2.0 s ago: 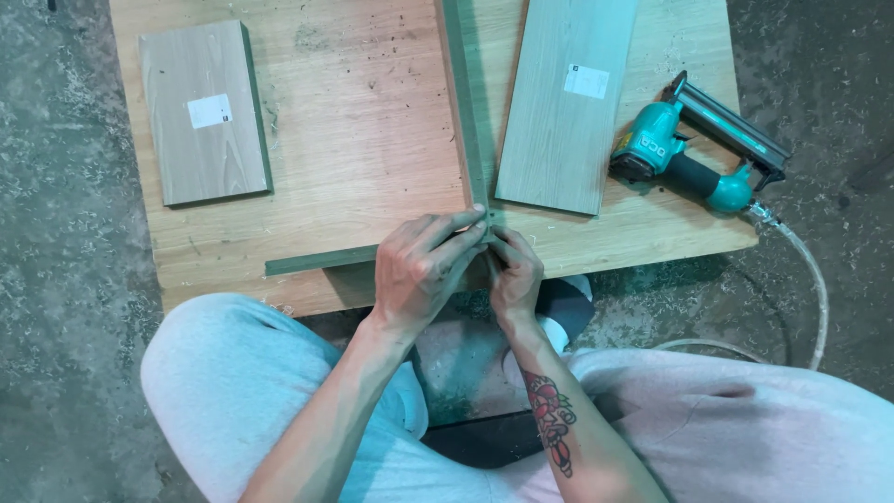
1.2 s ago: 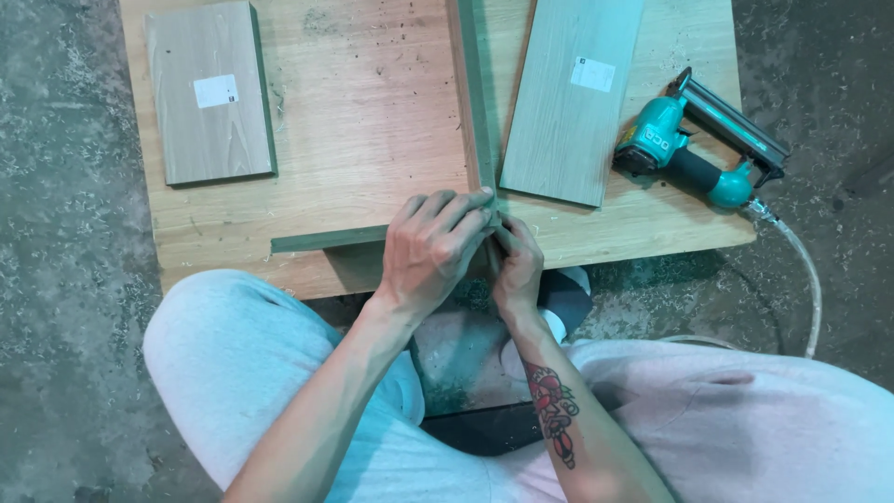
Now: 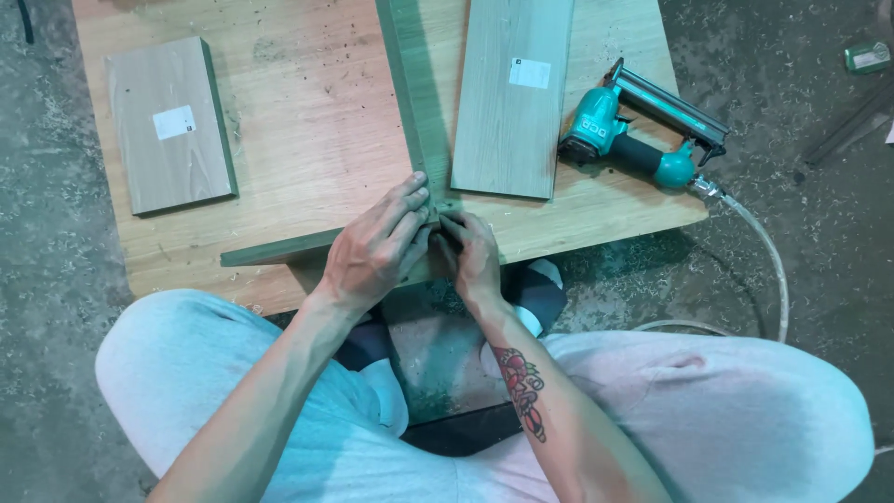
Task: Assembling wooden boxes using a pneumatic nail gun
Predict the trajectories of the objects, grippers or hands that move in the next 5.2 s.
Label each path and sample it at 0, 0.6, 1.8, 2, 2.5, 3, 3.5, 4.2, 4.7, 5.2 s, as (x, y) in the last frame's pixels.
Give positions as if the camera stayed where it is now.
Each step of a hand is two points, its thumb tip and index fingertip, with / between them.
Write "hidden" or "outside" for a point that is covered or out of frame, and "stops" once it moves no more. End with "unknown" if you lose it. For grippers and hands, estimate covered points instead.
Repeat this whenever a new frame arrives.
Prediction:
short wooden board with dark edge: (327, 245) (326, 247) (344, 248) (346, 244) (347, 245) (353, 243) (344, 249) (334, 240) (350, 227) (347, 232)
long wooden board with dark edge: (404, 92) (404, 88) (405, 87) (404, 80) (399, 78) (404, 76) (406, 80) (419, 85) (432, 104) (428, 106)
left hand: (430, 219)/(426, 207) (430, 219)/(427, 209) (443, 225)/(438, 219) (443, 227)/(439, 217) (448, 224)/(441, 177) (449, 226)/(446, 182) (440, 231)/(450, 196) (429, 234)/(443, 193) (433, 223)/(452, 192) (435, 226)/(449, 194)
right hand: (441, 231)/(439, 213) (439, 232)/(441, 223) (465, 208)/(464, 193) (464, 209)/(463, 202) (460, 209)/(464, 206) (460, 208)/(464, 205) (473, 191)/(483, 187) (502, 248)/(480, 196) (475, 283)/(454, 222) (475, 282)/(456, 214)

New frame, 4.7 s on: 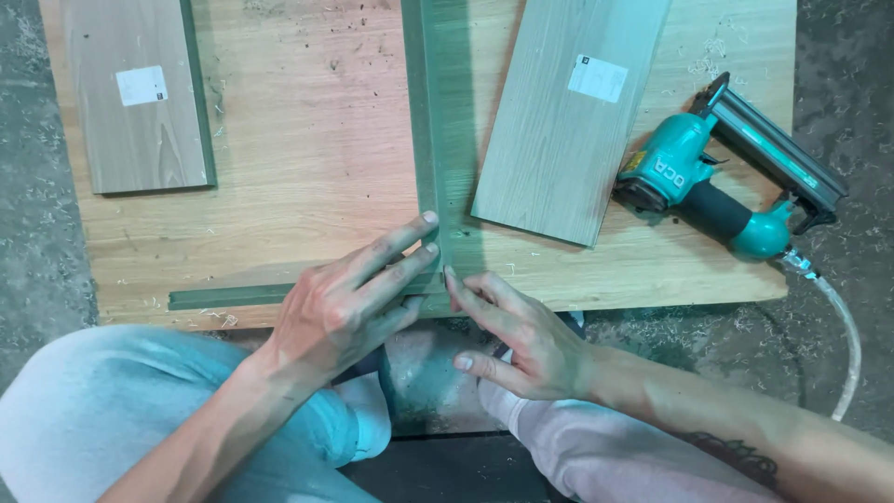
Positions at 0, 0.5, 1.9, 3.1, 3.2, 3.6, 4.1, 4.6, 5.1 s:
teal pneumatic nail gun: (729, 182) (729, 182) (729, 182) (729, 182) (719, 174) (726, 169) (623, 349) (553, 362) (541, 366)
short wooden board with dark edge: (293, 293) (290, 298) (292, 299) (288, 296) (288, 294) (285, 292) (302, 282) (308, 281) (312, 283)
long wooden board with dark edge: (423, 123) (415, 127) (405, 116) (396, 113) (390, 109) (379, 106) (395, 100) stops
left hand: (410, 285)/(437, 252) (412, 290)/(433, 255) (412, 294)/(430, 253) (406, 297)/(426, 245) (405, 296)/(426, 245) (411, 293)/(423, 254) (423, 282)/(439, 241) stops
right hand: (456, 364)/(440, 279) (456, 359)/(443, 270) (453, 380)/(442, 272) (653, 213)/(730, 133) (676, 229)/(744, 136) (690, 189)/(717, 152) (607, 394)/(585, 309) (549, 389)/(510, 326) (545, 380)/(501, 324)

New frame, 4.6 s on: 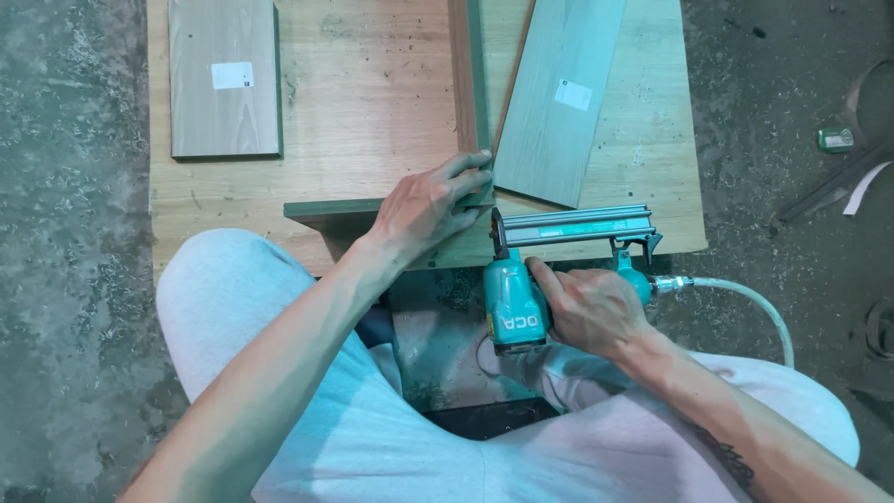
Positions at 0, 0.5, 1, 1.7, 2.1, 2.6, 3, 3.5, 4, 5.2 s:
teal pneumatic nail gun: (567, 271) (562, 267) (564, 267) (559, 271) (575, 285) (690, 204) (679, 205) (666, 200) (685, 176) (652, 206)
short wooden board with dark edge: (377, 214) (381, 215) (383, 214) (383, 214) (381, 212) (382, 208) (379, 206) (384, 204) (373, 216) (360, 222)
long wooden board with dark edge: (469, 74) (471, 74) (473, 73) (475, 75) (474, 73) (479, 78) (488, 84) (499, 80) (499, 80) (467, 106)
left hand: (473, 211)/(489, 178) (473, 211)/(493, 177) (478, 208)/(494, 177) (476, 210)/(494, 176) (479, 210)/(496, 173) (479, 201)/(489, 167) (487, 196)/(491, 181) (489, 199)/(493, 177) (479, 203)/(489, 181) (460, 226)/(477, 170)
right hand: (559, 308)/(531, 254) (559, 292)/(526, 249) (559, 289)/(529, 249) (550, 309)/(541, 274) (571, 332)/(556, 266) (651, 224)/(664, 199) (652, 227)/(658, 192) (635, 235)/(643, 189) (506, 238)/(495, 182) (611, 264)/(644, 189)

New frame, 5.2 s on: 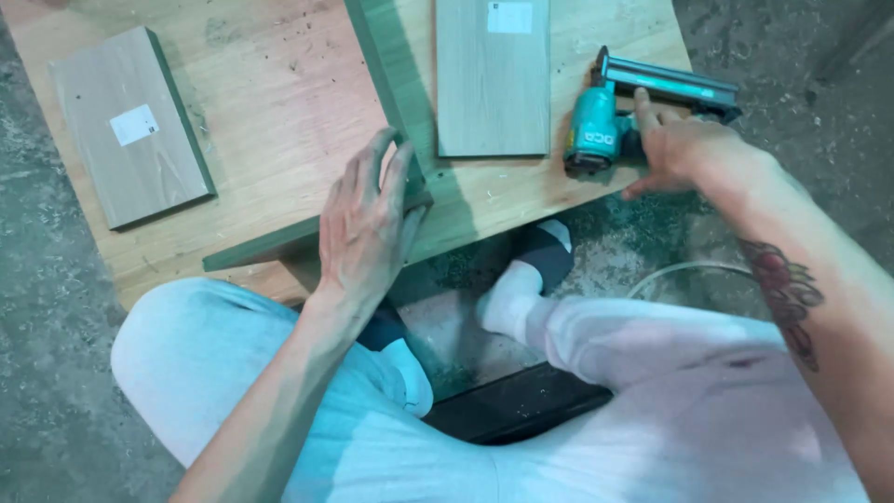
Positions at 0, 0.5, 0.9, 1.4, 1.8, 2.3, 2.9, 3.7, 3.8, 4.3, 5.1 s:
teal pneumatic nail gun: (648, 117) (638, 164) (705, 143) (648, 215) (569, 241) (556, 223) (572, 201) stops
short wooden board with dark edge: (313, 235) (293, 211) (293, 211) (293, 211) (312, 224) (322, 245) (337, 249) (325, 274) (323, 274) (330, 268) (328, 266)
long wooden board with dark edge: (377, 77) (362, 52) (362, 52) (362, 52) (376, 53) (370, 70) (390, 74) (380, 86) stops
left hand: (416, 210)/(408, 149) (417, 175)/(414, 176) (435, 199)/(422, 191) (487, 186)/(478, 163) (401, 70)/(392, 140) (429, 162)/(409, 179) (436, 231)/(378, 97) (434, 144)/(416, 162) (433, 148)/(415, 165) (434, 146)/(414, 181) (425, 145)/(410, 177)
right hand: (618, 194)/(642, 95) (604, 186)/(609, 137) (662, 177)/(659, 137) (628, 256)/(603, 203) (551, 266)/(522, 231) (547, 277)/(519, 220) (533, 231)/(545, 184) (425, 236)/(432, 218) (427, 228)/(435, 210) (432, 216)/(430, 205) (428, 219)/(428, 213)

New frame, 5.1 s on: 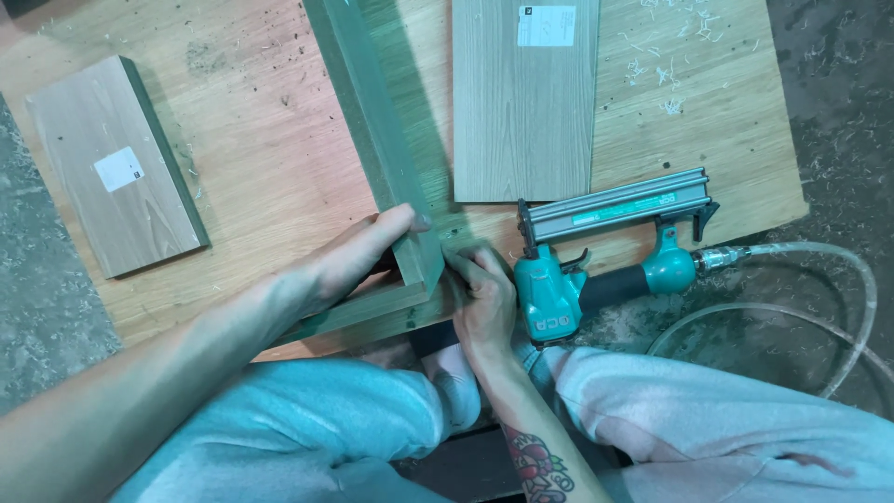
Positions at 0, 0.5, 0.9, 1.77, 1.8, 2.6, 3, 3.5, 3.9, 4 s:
short wooden board with dark edge: (332, 319) (333, 316) (283, 341) (313, 319) (314, 318) (322, 323) stops
long wooden board with dark edge: (367, 126) (367, 128) (356, 117) (370, 106) (371, 105) (380, 115) stops
left hand: (419, 207)/(415, 220) (435, 207)/(421, 233) (440, 316)/(419, 195) (440, 283)/(439, 222) (442, 285)/(441, 224) (508, 348)/(514, 326) (428, 311)/(380, 237) (439, 254)/(434, 260) (433, 246)/(427, 250) (435, 248)/(426, 255)
right hand: (438, 265)/(438, 258) (439, 265)/(439, 256) (444, 276)/(441, 252) (444, 258)/(445, 248) (445, 257)/(446, 247) (451, 280)/(446, 255) (456, 273)/(450, 249) (442, 254)/(447, 246) stops

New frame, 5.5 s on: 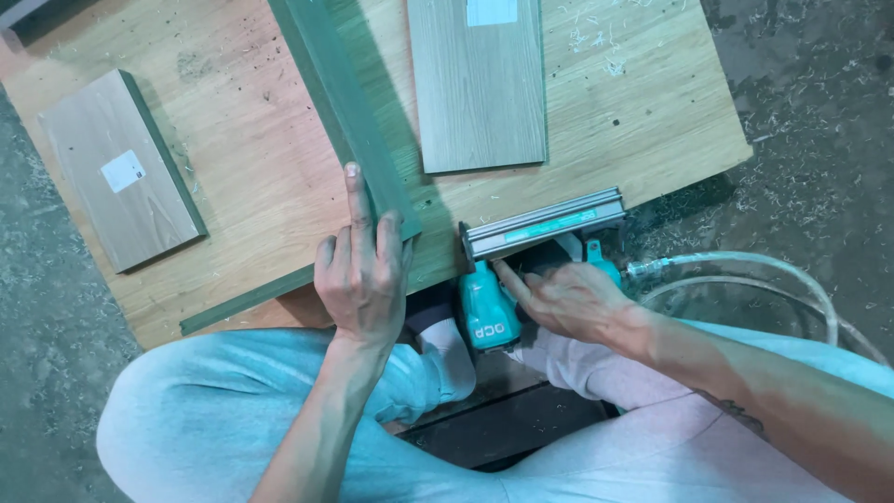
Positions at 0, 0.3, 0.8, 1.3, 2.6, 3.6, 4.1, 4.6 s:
teal pneumatic nail gun: (542, 264) (510, 271) (504, 268) (503, 270) (499, 264) (511, 277) (518, 278) (517, 265)
left hand: (396, 215)/(385, 223) (398, 215)/(386, 224) (395, 217)/(389, 226) (393, 218)/(387, 231) (367, 233)/(364, 175) (435, 245)/(430, 227) (421, 246)/(406, 230) (397, 247)/(398, 203)
right hand: (536, 299)/(522, 285) (509, 304)/(487, 280) (501, 303)/(502, 303) (497, 297)/(489, 289) (495, 303)/(489, 289) (512, 309)/(498, 297) (517, 311)/(513, 303) (508, 298)/(491, 280)

